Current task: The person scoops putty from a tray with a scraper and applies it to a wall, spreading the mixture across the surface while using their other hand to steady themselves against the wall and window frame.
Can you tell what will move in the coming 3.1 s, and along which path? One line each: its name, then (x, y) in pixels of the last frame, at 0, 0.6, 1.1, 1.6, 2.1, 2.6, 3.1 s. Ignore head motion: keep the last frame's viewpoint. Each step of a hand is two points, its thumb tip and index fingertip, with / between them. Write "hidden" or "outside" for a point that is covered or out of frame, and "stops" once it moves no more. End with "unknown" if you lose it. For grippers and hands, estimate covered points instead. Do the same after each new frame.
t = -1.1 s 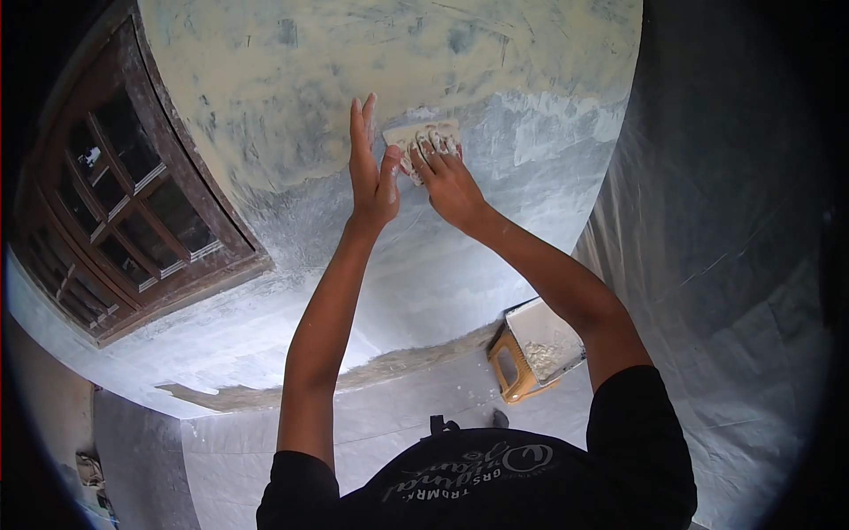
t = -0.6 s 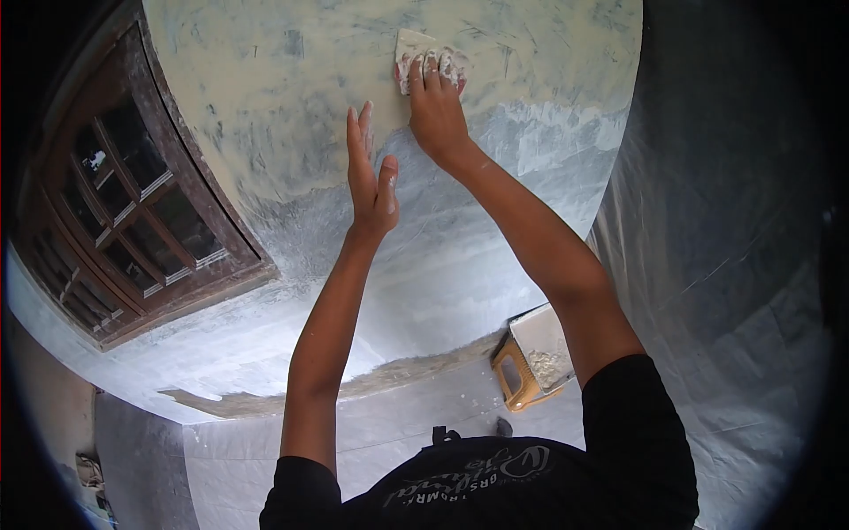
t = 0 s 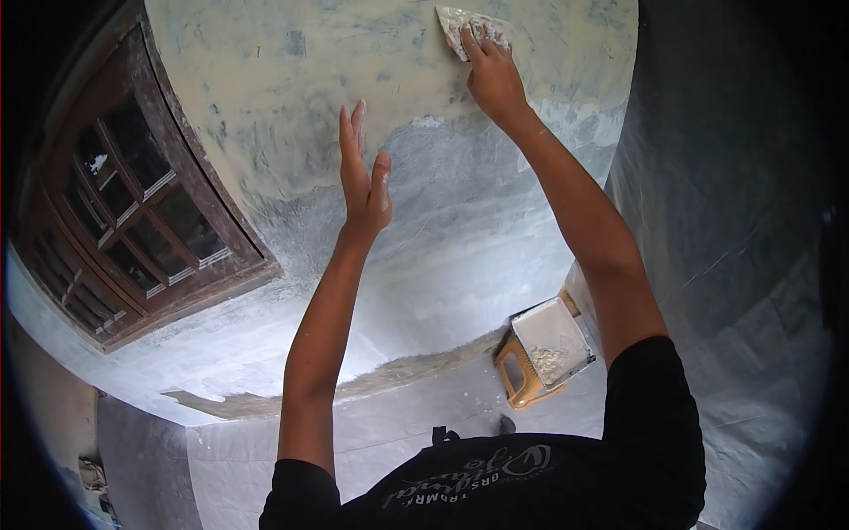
putty-covered flat scraper: (471, 32) (484, 54) (448, 166) (431, 90) (437, 38) (427, 169) (411, 92)
right hand: (480, 67)/(466, 31) (494, 97)/(482, 56) (465, 194)/(445, 170) (439, 124)/(423, 93) (447, 80)/(431, 43) (441, 206)/(424, 173) (422, 130)/(403, 92)

